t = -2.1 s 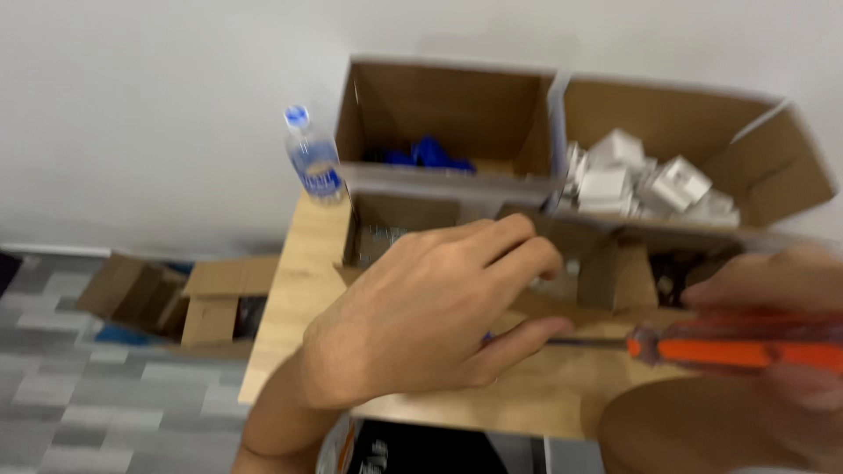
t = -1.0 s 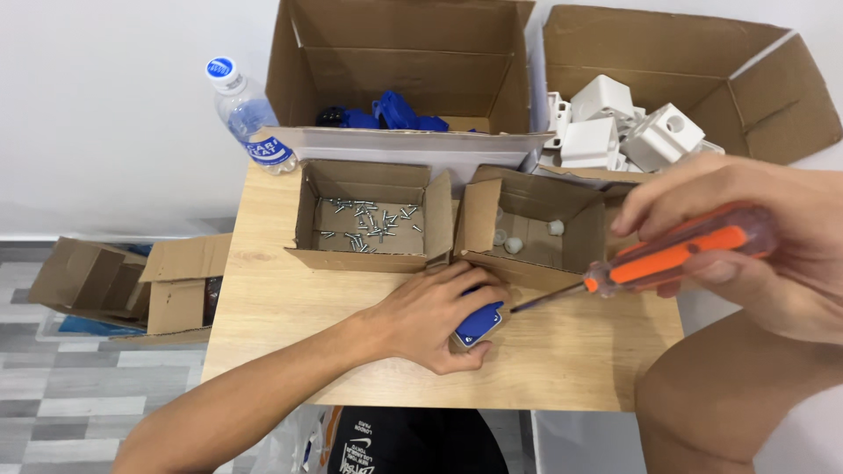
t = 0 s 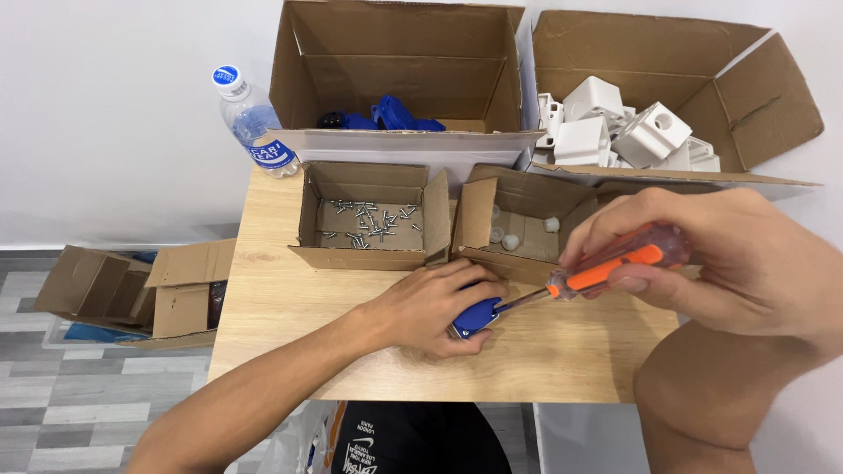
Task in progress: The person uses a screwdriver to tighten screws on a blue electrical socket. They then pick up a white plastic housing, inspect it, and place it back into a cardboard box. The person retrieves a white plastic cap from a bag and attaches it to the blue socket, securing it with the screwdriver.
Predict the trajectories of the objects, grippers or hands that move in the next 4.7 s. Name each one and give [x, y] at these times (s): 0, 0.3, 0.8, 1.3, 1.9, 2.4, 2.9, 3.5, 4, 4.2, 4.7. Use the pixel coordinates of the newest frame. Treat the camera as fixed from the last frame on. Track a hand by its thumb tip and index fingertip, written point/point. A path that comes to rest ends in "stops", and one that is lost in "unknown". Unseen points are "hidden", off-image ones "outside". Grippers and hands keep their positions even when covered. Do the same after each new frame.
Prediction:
orange-handled screwdriver: [590, 274] [588, 280] [569, 288] [546, 311] [597, 309] [573, 306] [567, 287] [564, 287] [577, 298] [566, 302] [566, 288]
right hand: [621, 279]/[584, 246] [619, 287]/[577, 246] [613, 281]/[554, 238] [574, 307]/[558, 307] [577, 292]/[519, 305] [573, 333]/[581, 270] [561, 314]/[570, 228] [637, 311]/[590, 298] [593, 321]/[597, 259] [628, 299]/[593, 292] [538, 287]/[578, 266]

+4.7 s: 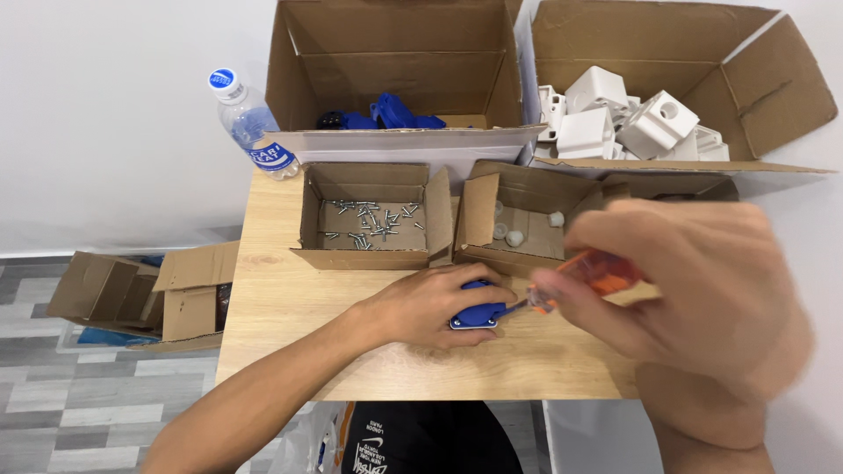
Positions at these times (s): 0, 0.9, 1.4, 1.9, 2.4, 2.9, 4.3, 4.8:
orange-handled screwdriver: [569, 283] [581, 288] [582, 253] [586, 305] [588, 265] [589, 322] [616, 325] [639, 290]
right hand: [540, 283]/[581, 260] [572, 332]/[605, 245] [548, 278]/[604, 194] [611, 355]/[645, 268] [564, 265]/[596, 199] [662, 347]/[592, 355] [682, 359]/[656, 342] [646, 310]/[652, 270]

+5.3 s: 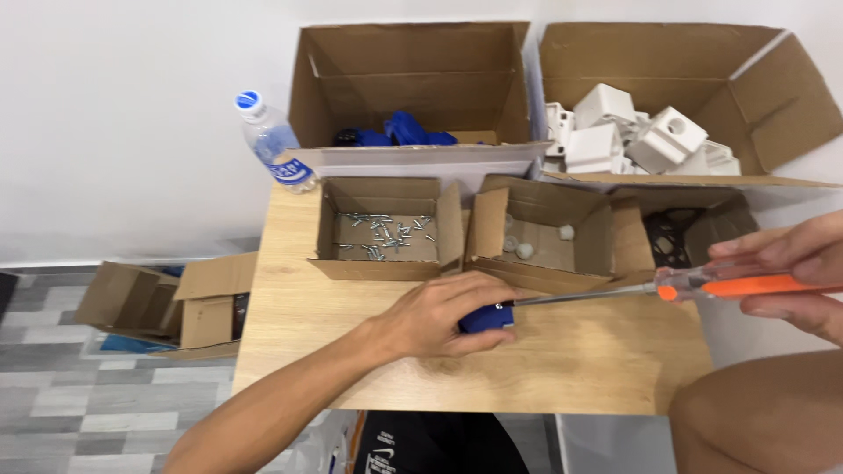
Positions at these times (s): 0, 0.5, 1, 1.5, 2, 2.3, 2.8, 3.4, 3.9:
orange-handled screwdriver: [678, 284] [678, 278] [645, 327] [619, 322] [615, 322] [611, 325] [561, 327] [582, 319] [583, 323]
white plastic housing: [503, 325] [466, 317] [499, 330] [482, 339] [481, 340] [481, 341] [482, 339] [485, 339] hidden
left hand: [509, 339]/[515, 294] [423, 220]/[446, 189] [473, 338]/[525, 317] [501, 350]/[510, 304] [502, 352]/[508, 303] [500, 351]/[507, 302] [502, 353]/[508, 302] stops
right hand: [758, 304]/[762, 253] [740, 229]/[721, 261] [697, 371]/[702, 290] [621, 377]/[641, 301] [605, 367]/[634, 306] [611, 387]/[634, 299] [641, 341]/[583, 356] [590, 336]/[598, 287] [570, 385]/[585, 311]

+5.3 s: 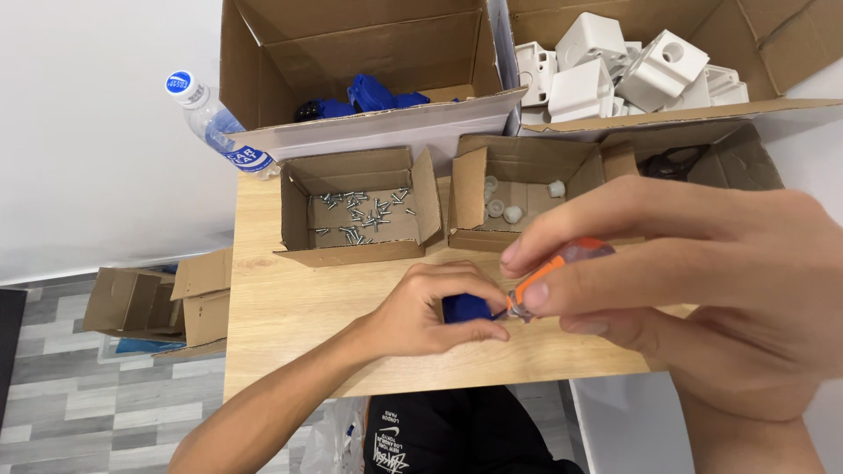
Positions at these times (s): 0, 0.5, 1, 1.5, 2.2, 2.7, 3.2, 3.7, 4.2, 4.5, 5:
orange-handled screwdriver: [551, 274] [569, 272] [571, 285] [631, 376] outside outside outside outside outside [539, 470] [588, 391]
blue socket with flip lid: [466, 308] [465, 309] [464, 310] [449, 326] outside outside outside [389, 470] outside [375, 459] [385, 353]
white plastic housing: hidden hidden hidden [432, 352] outside outside outside [361, 466] outside outside [346, 372]
small metal screw: hidden hidden hidden hidden hidden hidden hidden hidden hidden [425, 464] [446, 360]
left hand: [505, 338]/[506, 306] [504, 337]/[504, 314] [504, 342]/[503, 315] [459, 365]/[463, 296] outside outside outside outside/[381, 447] outside/[348, 465] outside/[361, 438] [389, 369]/[368, 329]
right hand: [592, 290]/[540, 300] [572, 333]/[526, 315] [521, 310]/[548, 229] [697, 394]/[711, 336] [589, 460]/[564, 456] outside outside outside outside [601, 456]/[570, 438] [638, 414]/[645, 395]

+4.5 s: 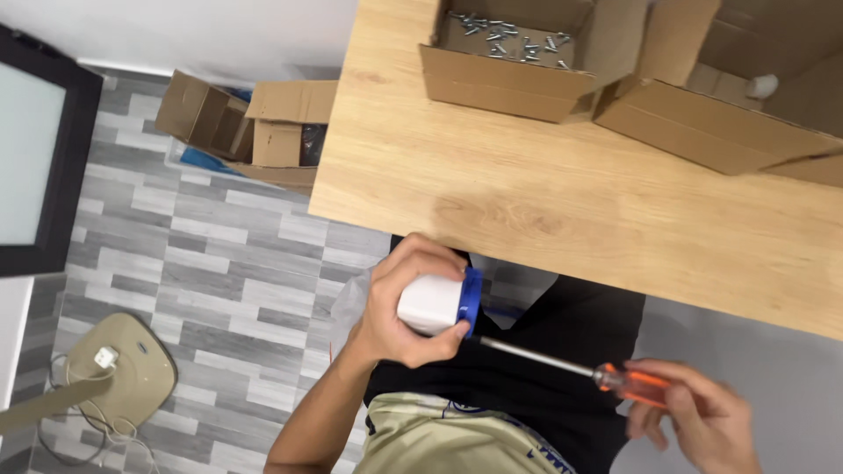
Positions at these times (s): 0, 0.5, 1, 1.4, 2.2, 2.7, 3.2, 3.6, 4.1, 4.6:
orange-handled screwdriver: [599, 375] [686, 321] [711, 235] [680, 199] [677, 198] [665, 202] [645, 202] [633, 195] stops
blue socket with flip lid: [470, 302] [521, 200] [512, 176] [502, 180] [508, 180] [508, 180] [514, 166] [537, 247] [537, 305] [526, 318]
white plastic housing: [429, 303] [478, 203] [485, 187] [497, 207] [504, 212] [501, 207] [499, 181] stops
black rubber gasket: hidden hidden hidden hidden hidden hidden hidden [530, 246] [544, 305] [534, 318]
small metal screw: [472, 338] [526, 253] [571, 144] [531, 130] hidden hidden hidden hidden hidden hidden
left hand: [469, 321]/[462, 278] [519, 218]/[509, 170] [513, 216]/[493, 138] [506, 220]/[488, 140] [524, 90]/[555, 90] [529, 229]/[542, 130] [524, 202]/[540, 131] [495, 227]/[554, 202] [512, 261]/[546, 286] [510, 269]/[538, 296]
right hand: [666, 386]/[631, 363] [726, 363]/[748, 347] [746, 281]/[769, 264] [723, 243]/[741, 223] [717, 240]/[740, 217] [701, 243]/[720, 222] [674, 242]/[682, 216] [665, 226]/[680, 208] [566, 337]/[568, 326] [541, 347]/[539, 338]

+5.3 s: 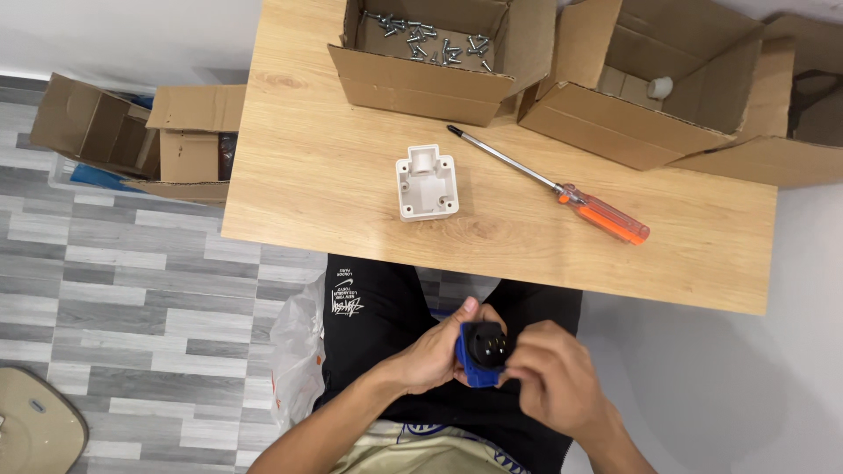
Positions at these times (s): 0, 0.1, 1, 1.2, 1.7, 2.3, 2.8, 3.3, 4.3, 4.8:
blue socket with flip lid: [482, 352] [483, 369] [478, 348] [484, 338] [485, 324] [481, 326] [476, 329] [481, 340] [472, 343] [469, 350]
black rubber gasket: [501, 345] [540, 336] hidden hidden hidden hidden hidden hidden hidden hidden
left hand: [471, 298]/[496, 340] [478, 313]/[498, 355] [464, 352]/[481, 322] [474, 359]/[479, 312] [482, 352]/[466, 289] [433, 324]/[453, 295] [423, 338]/[447, 300] [456, 404]/[463, 309] [456, 372]/[464, 301] [454, 368]/[463, 317]
right hand: [515, 365]/[507, 361] [592, 348]/[588, 341] [678, 259]/[682, 254] [500, 388]/[527, 309] [482, 350]/[493, 313] [508, 359]/[513, 301] [500, 359]/[510, 307] [488, 362]/[501, 334] [467, 373]/[511, 349] [473, 376]/[510, 368]

